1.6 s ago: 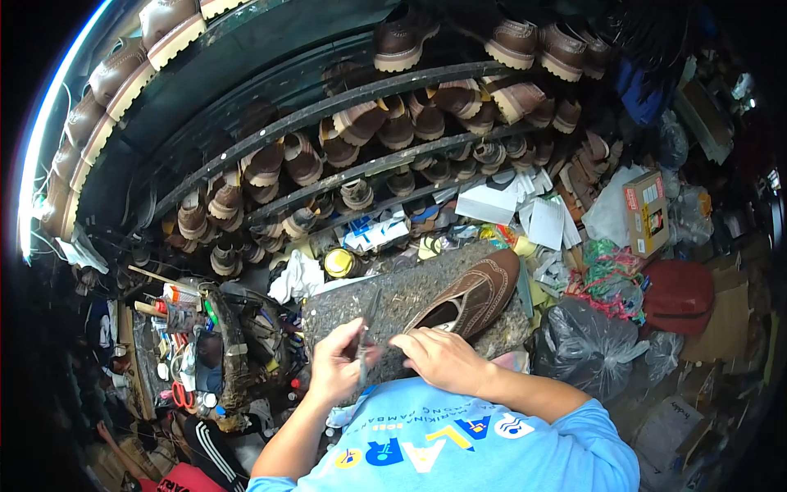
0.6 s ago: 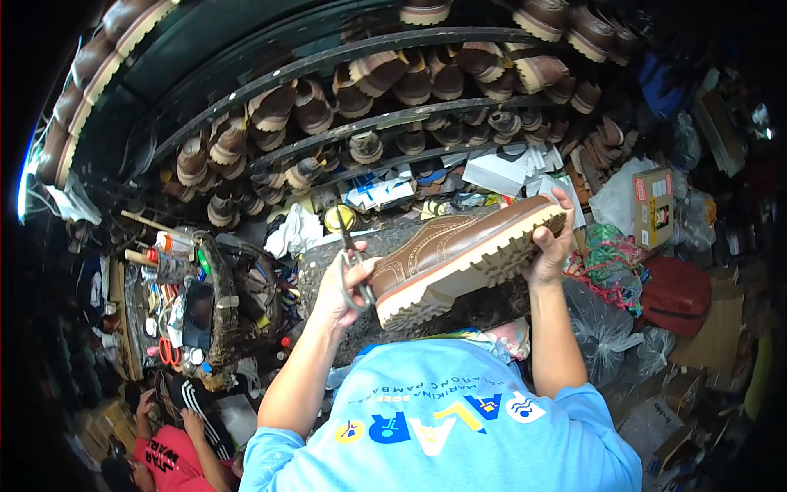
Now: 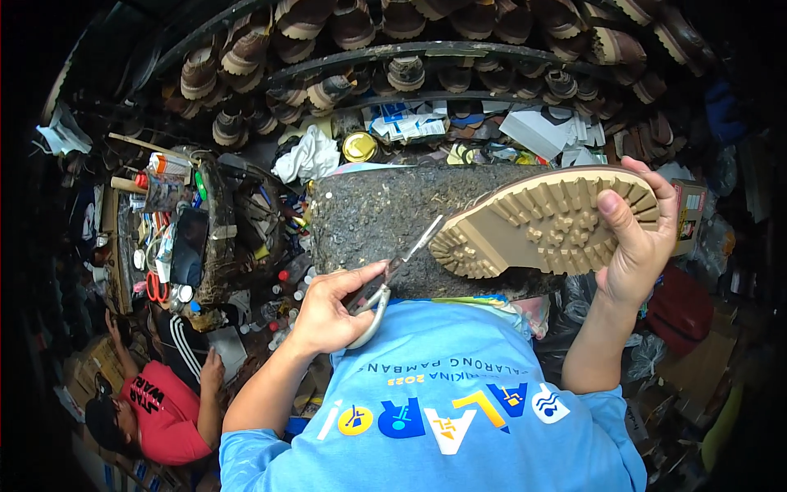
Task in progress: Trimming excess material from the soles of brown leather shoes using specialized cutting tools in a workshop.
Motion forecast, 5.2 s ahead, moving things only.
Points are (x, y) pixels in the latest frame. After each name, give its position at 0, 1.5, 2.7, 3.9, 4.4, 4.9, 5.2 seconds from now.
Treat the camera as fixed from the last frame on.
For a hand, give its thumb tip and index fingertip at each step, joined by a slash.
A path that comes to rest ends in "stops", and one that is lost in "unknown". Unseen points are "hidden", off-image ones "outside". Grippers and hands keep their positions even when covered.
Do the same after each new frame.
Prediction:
brown leather shoe with tan lug sole: (541, 225) (535, 242) hidden (534, 243) (538, 245) stops
large metal scissors with grey handles: (391, 273) (392, 286) (409, 273) (334, 282) stops
left hand: (374, 306)/(383, 263) (370, 312)/(387, 272) (385, 304)/(408, 259) (415, 276)/(416, 254) (448, 237)/(440, 233) (439, 248)/(437, 242) (436, 245)/(425, 241)
right hand: (603, 192)/(637, 168) (575, 264)/(639, 232) unknown

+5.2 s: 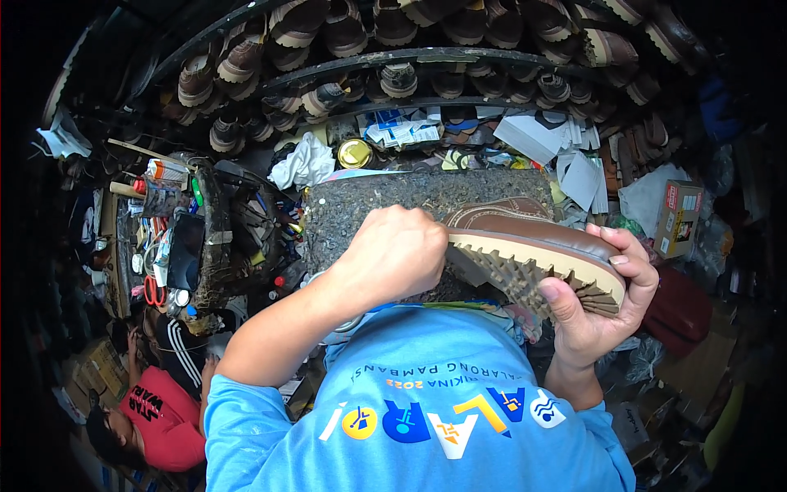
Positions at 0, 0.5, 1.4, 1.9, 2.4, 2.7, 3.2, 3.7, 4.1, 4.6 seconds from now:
brown leather shoe with tan lug sole: (526, 252) (528, 246) (538, 240) (549, 216) (549, 214) (551, 215) (547, 216) (538, 240) (535, 244) (537, 247)
large metal scissors with grey handles: (342, 322) (342, 322) (367, 272) (355, 275) (419, 227) (433, 227) (423, 225) (396, 281) (386, 275) (394, 272)
left hand: (427, 250)/(416, 246) (423, 240)/(423, 234) (358, 289)/(353, 269) (326, 302)/(342, 260) (386, 259)/(416, 218) (396, 254)/(429, 219) (385, 252)/(421, 218) (376, 317)/(391, 269) (372, 314)/(385, 265) (367, 311)/(390, 268)
right hand: (538, 290)/(619, 260) (567, 270)/(628, 242) (618, 231)/(644, 216) (629, 186)/(633, 182) (626, 182)/(631, 177) (626, 185)/(631, 180) (626, 185)/(631, 179) (601, 243)/(638, 223) (608, 243)/(641, 225) (611, 261)/(644, 243)

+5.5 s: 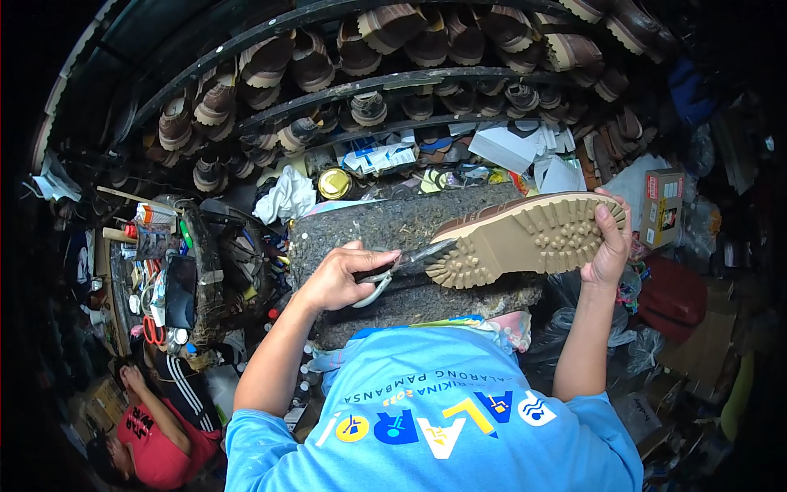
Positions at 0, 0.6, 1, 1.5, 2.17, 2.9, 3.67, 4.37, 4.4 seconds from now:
brown leather shoe with tan lug sole: (525, 236) (521, 257) (505, 270) (504, 272) (499, 274) (507, 273) stops
large metal scissors with grey handles: (398, 267) (374, 303) (366, 310) (366, 312) (323, 334) stops
left hand: (367, 286)/(398, 255) (356, 332)/(374, 292) (356, 346)/(371, 305) (351, 350)/(370, 309) (377, 322)/(375, 305) (415, 267)/(403, 261) (410, 273)/(411, 268) (379, 265)/(373, 264) (382, 269)/(375, 268)
right hand: (600, 206)/(608, 193) (592, 248)/(612, 226) (570, 303)/(616, 275) (567, 310)/(612, 283) (567, 312)/(613, 283) (552, 313)/(605, 282) (566, 299)/(613, 270) (569, 294)/(613, 267) (571, 292)/(614, 266)

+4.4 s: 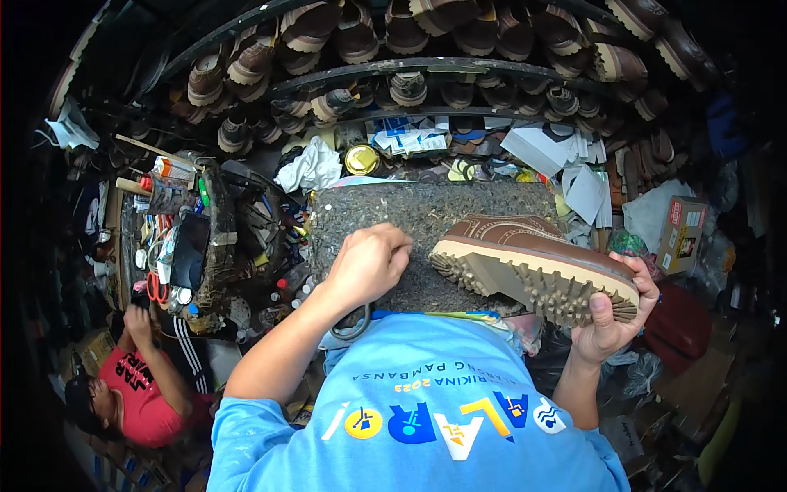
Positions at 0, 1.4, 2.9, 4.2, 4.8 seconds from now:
brown leather shoe with tan lug sole: (532, 266) (549, 238) (529, 266) (540, 257) (545, 247)
large metal scissors with grey handles: (352, 312) (430, 250) (391, 296) (393, 274) (422, 245)
left hand: (404, 251)/(398, 249) (378, 273)/(413, 236) (362, 335)/(380, 290) (361, 305)/(387, 262) (379, 275)/(414, 241)
right hand: (594, 300)/(637, 281) (627, 221)/(626, 217) (603, 303)/(638, 284) (632, 265)/(636, 247) (630, 239)/(629, 232)

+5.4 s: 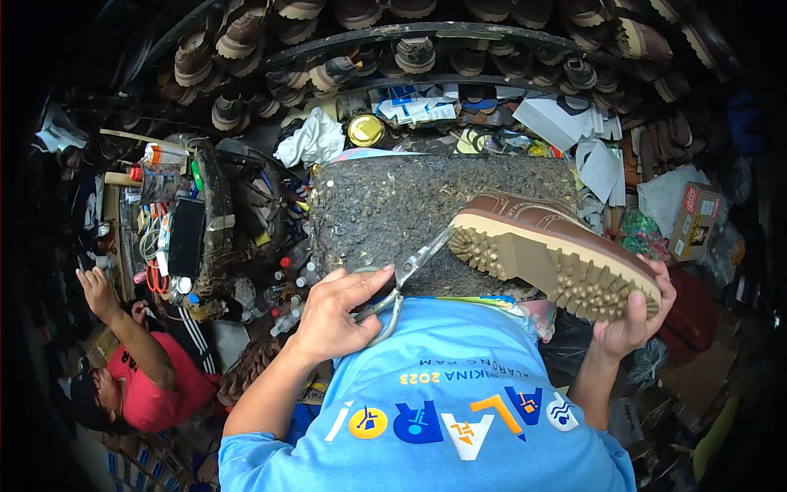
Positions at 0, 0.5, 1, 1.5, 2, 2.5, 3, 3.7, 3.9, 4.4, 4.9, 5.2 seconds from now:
brown leather shoe with tan lug sole: (550, 252) (542, 259) (541, 261) (539, 262) (542, 263) (543, 263) (535, 267) (532, 276) (543, 289) (544, 303) stops
large metal scissors with grey handles: (401, 276) (398, 279) (401, 279) (366, 256) (339, 281) (339, 281) (339, 281) (361, 263) (354, 252) (407, 284) (368, 274) (393, 294)
left hand: (369, 316)/(392, 269) (368, 318)/(389, 270) (366, 320)/(390, 274) (350, 302)/(357, 266) (441, 243)/(438, 238) (434, 240)/(437, 231) (451, 256)/(452, 247) (329, 304)/(350, 268) (322, 292)/(344, 237) (329, 301)/(394, 249) (298, 286)/(356, 246) (316, 300)/(379, 260)
right hand: (634, 295)/(656, 272) (617, 322)/(648, 301) (617, 325)/(648, 304) (614, 329)/(647, 306) (607, 333)/(645, 311) (610, 328)/(647, 306) (621, 336)/(626, 302) (534, 281)/(505, 192) (550, 299)/(501, 199) (553, 320)/(501, 214) (554, 328)/(500, 228) (549, 330)/(494, 231)

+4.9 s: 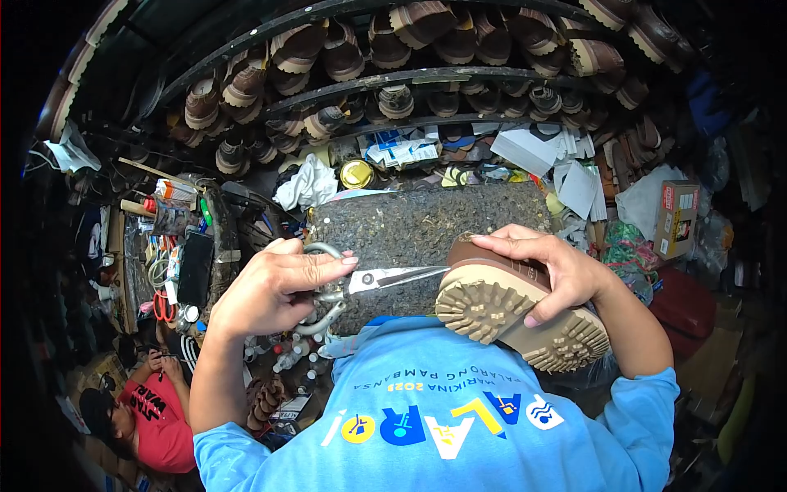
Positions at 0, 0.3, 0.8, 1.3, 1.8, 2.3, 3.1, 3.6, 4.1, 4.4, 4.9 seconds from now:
brown leather shoe with tan lug sole: (519, 304) (518, 305) (513, 290) (505, 268) (503, 264) (500, 263) (493, 269) (497, 283) (496, 269) (499, 268) (511, 293)
large metal scissors with grey handles: (362, 282) (383, 295) (368, 272) (386, 282) (383, 281) (378, 281) (437, 264) (358, 274) (324, 294) (324, 294) hidden
left hand: (302, 305)/(352, 266) (318, 316)/(372, 276) (322, 316)/(353, 262) (332, 317)/(367, 270) (332, 303)/(368, 267) (325, 306)/(366, 267) (423, 272)/(421, 249) (352, 306)/(348, 284) (424, 278)/(417, 275) (394, 235)/(395, 230) (421, 271)/(429, 257)
right hand: (534, 326)/(473, 242) (530, 328)/(468, 245) (516, 315)/(482, 224) (506, 297)/(492, 207) (507, 297)/(495, 208) (505, 296)/(489, 210) (488, 299)/(461, 224) (501, 301)/(467, 219) (488, 299)/(460, 219) (500, 290)/(472, 206) (507, 303)/(461, 222)

